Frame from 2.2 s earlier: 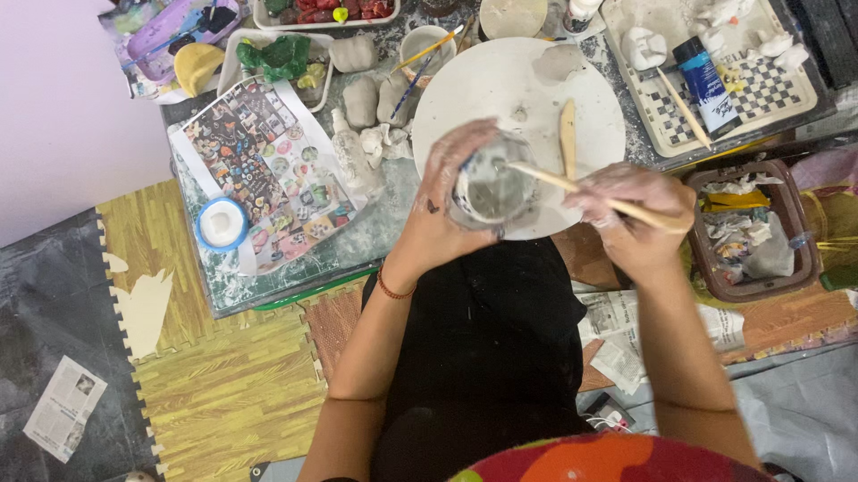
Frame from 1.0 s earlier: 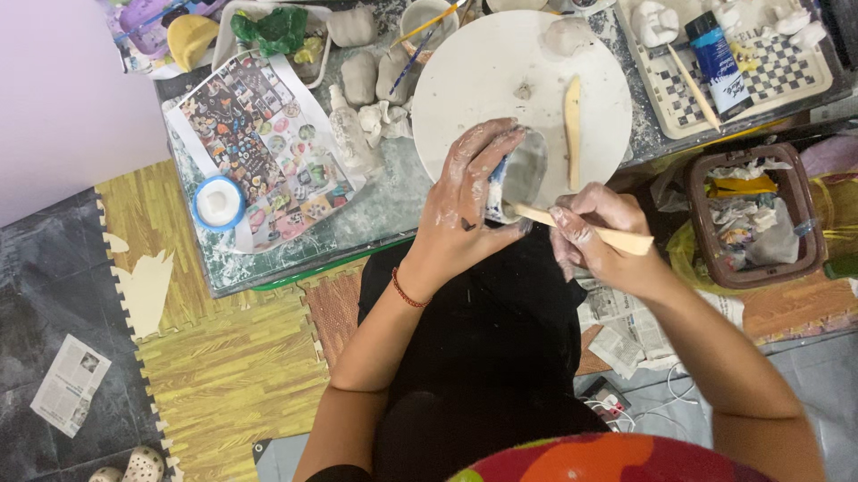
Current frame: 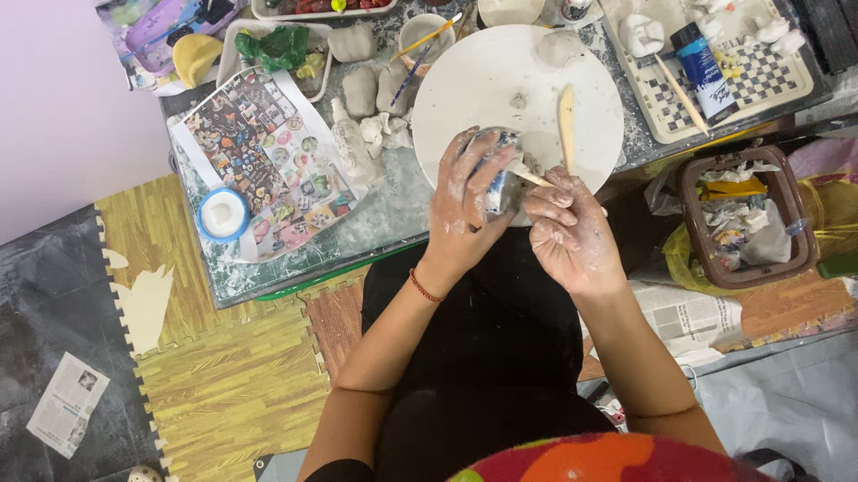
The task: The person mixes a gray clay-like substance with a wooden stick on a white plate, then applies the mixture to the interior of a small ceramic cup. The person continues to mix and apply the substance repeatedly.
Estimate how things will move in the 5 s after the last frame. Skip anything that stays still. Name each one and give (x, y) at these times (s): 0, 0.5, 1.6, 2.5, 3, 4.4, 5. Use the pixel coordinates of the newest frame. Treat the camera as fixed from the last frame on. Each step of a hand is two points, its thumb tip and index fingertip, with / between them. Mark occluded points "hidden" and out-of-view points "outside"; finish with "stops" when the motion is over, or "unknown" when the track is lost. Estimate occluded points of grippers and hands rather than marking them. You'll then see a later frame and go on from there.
blue and white ceramic cup: (496, 171) (488, 176) (508, 193) (500, 223) (495, 216) (490, 205) (496, 180)
wooden sculpting stick: (552, 189) (557, 217) (603, 158) (622, 225) (590, 248) (584, 258) (627, 193)
left hand: (512, 203)/(505, 150) (510, 188)/(500, 186) (522, 228)/(512, 146) (502, 284)/(525, 175) (494, 278)/(515, 173) (499, 261)/(502, 162) (499, 235)/(490, 130)
right hand: (563, 173)/(563, 184) (558, 195)/(543, 209) (583, 135)/(595, 143) (588, 238)/(588, 214) (565, 251)/(571, 243) (574, 245)/(579, 248) (618, 173)/(612, 188)

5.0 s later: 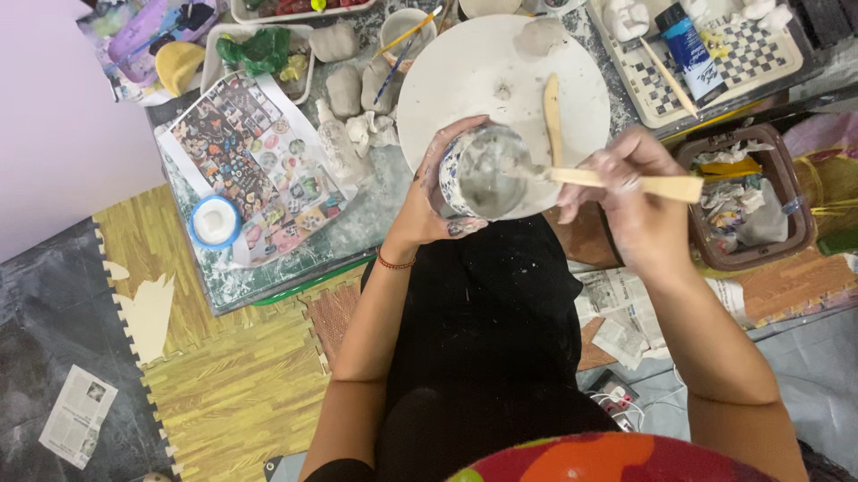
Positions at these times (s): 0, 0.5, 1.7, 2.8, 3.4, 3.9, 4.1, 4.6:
blue and white ceramic cup: (485, 173) (489, 192) (503, 216) (501, 194) (515, 202) (525, 195) (522, 194) (527, 217)
wooden sculpting stick: (617, 182) (567, 221) (574, 201) (550, 170) (549, 169) (556, 162) (552, 156) (549, 163)
left hand: (490, 228)/(478, 123) (440, 202)/(480, 149) (481, 223)/(506, 167) (499, 204)/(501, 148) (517, 213)/(518, 156) (516, 203)/(526, 153) (513, 199)/(521, 149) (504, 203)/(524, 159)
right hand: (607, 162)/(602, 177) (536, 198)/(556, 198) (549, 168)/(566, 182) (560, 178)/(575, 168) (568, 180)/(578, 160) (565, 165)/(598, 139) (561, 161)/(598, 139) (586, 188)/(578, 162)

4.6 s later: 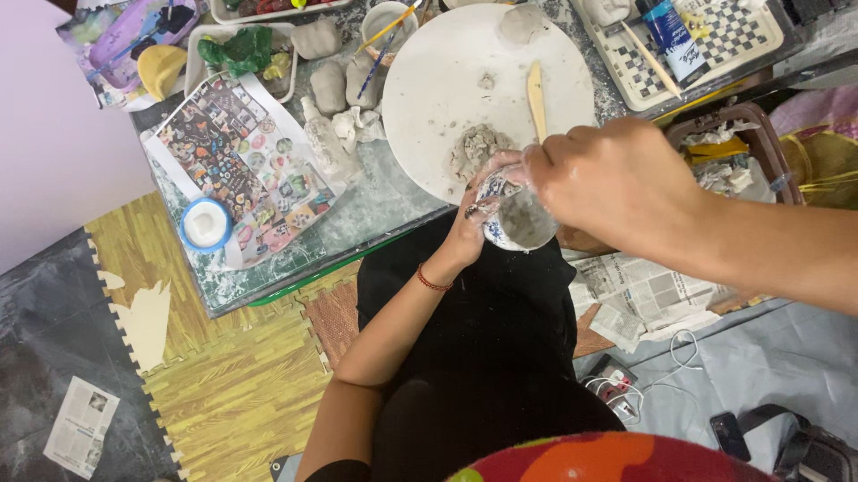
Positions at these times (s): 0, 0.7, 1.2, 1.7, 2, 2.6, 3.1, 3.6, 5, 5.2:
blue and white ceramic cup: (517, 214) (489, 196) (491, 203) (495, 208) (492, 209) (484, 214) (465, 219) (474, 229) (481, 205) (490, 208)
wooden sculpting stick: (536, 160) (532, 171) (516, 170) (508, 216) (525, 179) (513, 189) (503, 197) (491, 233) (516, 208) (520, 222)
left hand: (493, 201)/(513, 156) (453, 191)/(491, 149) (473, 209)/(491, 153) (440, 191)/(505, 166) (443, 190)/(499, 167) (456, 182)/(504, 181) (420, 197)/(483, 176) (432, 212)/(492, 180) (467, 197)/(496, 159) (477, 201)/(496, 159)
right hand: (573, 184)/(563, 158) (544, 179)/(593, 176) (520, 173)/(563, 172) (517, 219)/(548, 203) (541, 193)/(586, 189) (489, 204)/(532, 187) (525, 199)/(553, 193) (515, 235)/(519, 233) (555, 219)/(530, 215) (537, 225)/(544, 217)

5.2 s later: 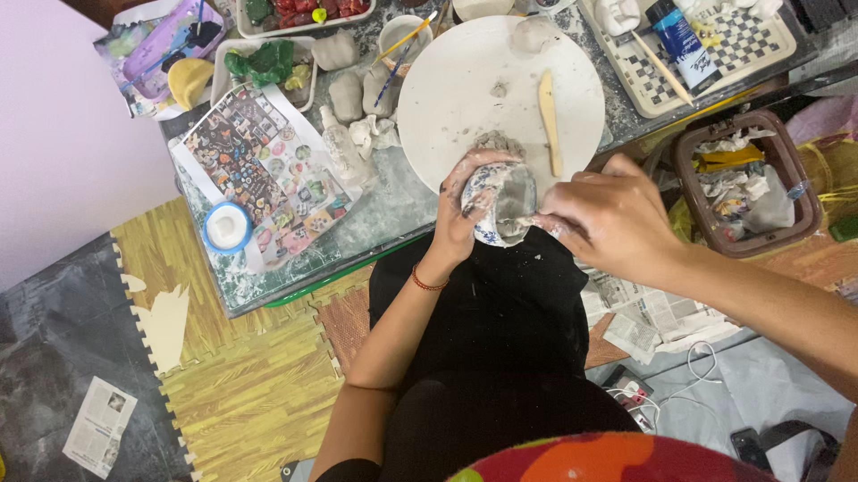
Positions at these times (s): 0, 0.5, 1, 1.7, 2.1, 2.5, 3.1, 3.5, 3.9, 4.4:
blue and white ceramic cup: (499, 204) (437, 122) (444, 93) (438, 83) stops
wooden sculpting stick: (528, 222) (578, 145) (533, 170) (530, 187) (531, 187) (526, 188) (524, 189) (550, 185) (542, 190) (536, 192)
crumbly gray clay clump: (497, 145) (497, 145) (497, 145) (497, 145) (495, 153) (499, 152) (490, 146) (480, 142) (473, 145) (473, 142)
left hand: (487, 199)/(506, 160) (449, 156)/(391, 94) (472, 128)/(411, 73) (518, 176)/(479, 102) (523, 176)/(478, 103) (517, 175)/(473, 110) (502, 167)/(464, 111) (491, 160)/(470, 113) (478, 173)/(462, 117) (465, 175)/(464, 169)
right hand: (545, 225)/(552, 218) (596, 168)/(589, 150) (547, 186)/(543, 170) (540, 191)/(533, 174) (543, 195)/(533, 177) (539, 197)/(530, 181) (541, 201)/(533, 185) (572, 202)/(566, 189) (562, 206)/(557, 192) (557, 209)/(550, 194)

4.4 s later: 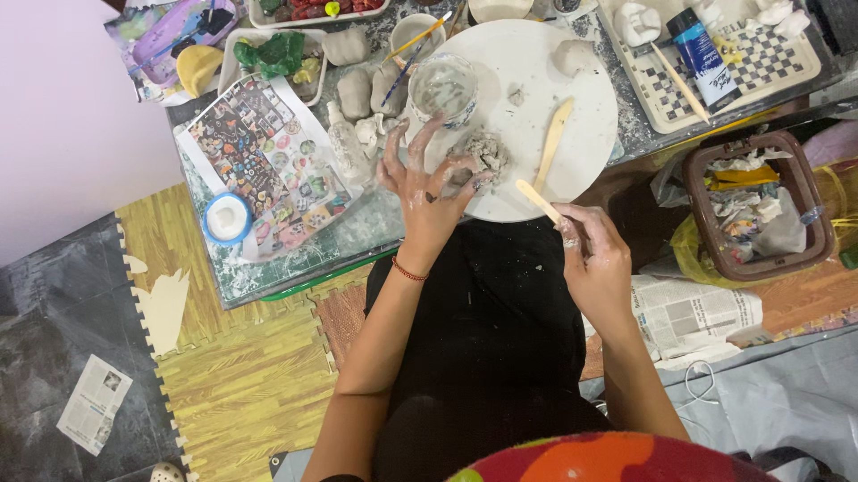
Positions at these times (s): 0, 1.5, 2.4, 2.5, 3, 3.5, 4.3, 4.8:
wooden sculpting stick: (543, 205) (536, 209) (535, 211) (535, 211) (536, 214) (576, 200) (584, 203) (574, 195)
crumbly gray clay clump: (480, 157) (483, 165) (483, 165) (483, 165) (483, 165) (483, 165) (483, 165) (523, 175)
left hand: (472, 183)/(471, 177) (453, 198)/(460, 180) (450, 188)/(453, 168) (448, 191)/(452, 173) (481, 208)/(484, 189) (490, 208)/(492, 185) (507, 193)/(517, 182) (497, 190)/(524, 164)
right hand: (564, 224)/(557, 208) (556, 227)/(550, 211) (553, 228)/(548, 212) (554, 229)/(548, 211) (554, 230)/(550, 213) (591, 217)/(589, 205) (593, 225)/(590, 209) (584, 216)/(581, 201)

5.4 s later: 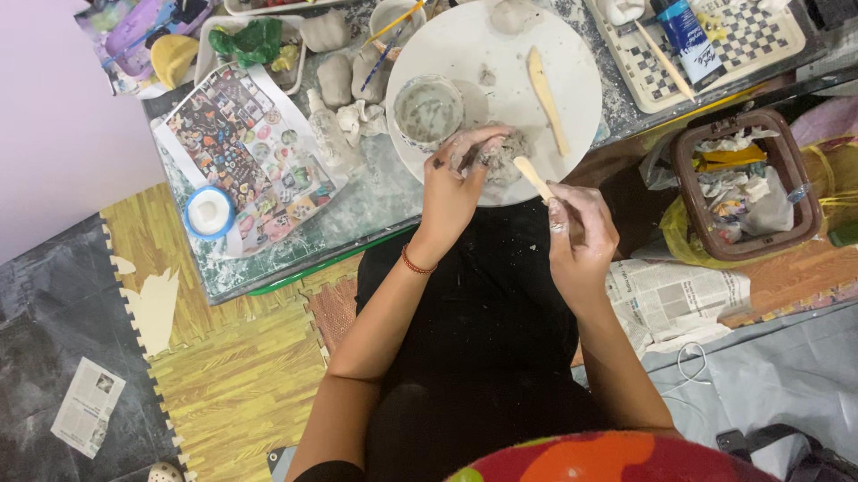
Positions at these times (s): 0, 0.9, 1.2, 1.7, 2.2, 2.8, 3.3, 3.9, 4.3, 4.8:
wooden sculpting stick: (538, 183) (521, 182) (521, 179) (536, 169) (528, 180) (528, 176) (537, 177) (562, 168) stops
left hand: (493, 149)/(502, 135) (494, 168)/(506, 139) (499, 162)/(507, 141) (501, 170)/(507, 152) (500, 173)/(507, 152) (499, 173)/(503, 153) (503, 166)/(510, 150) (477, 164)/(504, 134) (495, 154)/(503, 132) (500, 150)/(492, 143)
right hand: (554, 203)/(554, 190) (536, 198)/(539, 189) (535, 197)/(539, 187) (549, 192)/(554, 179) (543, 197)/(548, 193) (546, 196)/(549, 188) (541, 195)/(546, 179) (563, 186)/(571, 172) stops

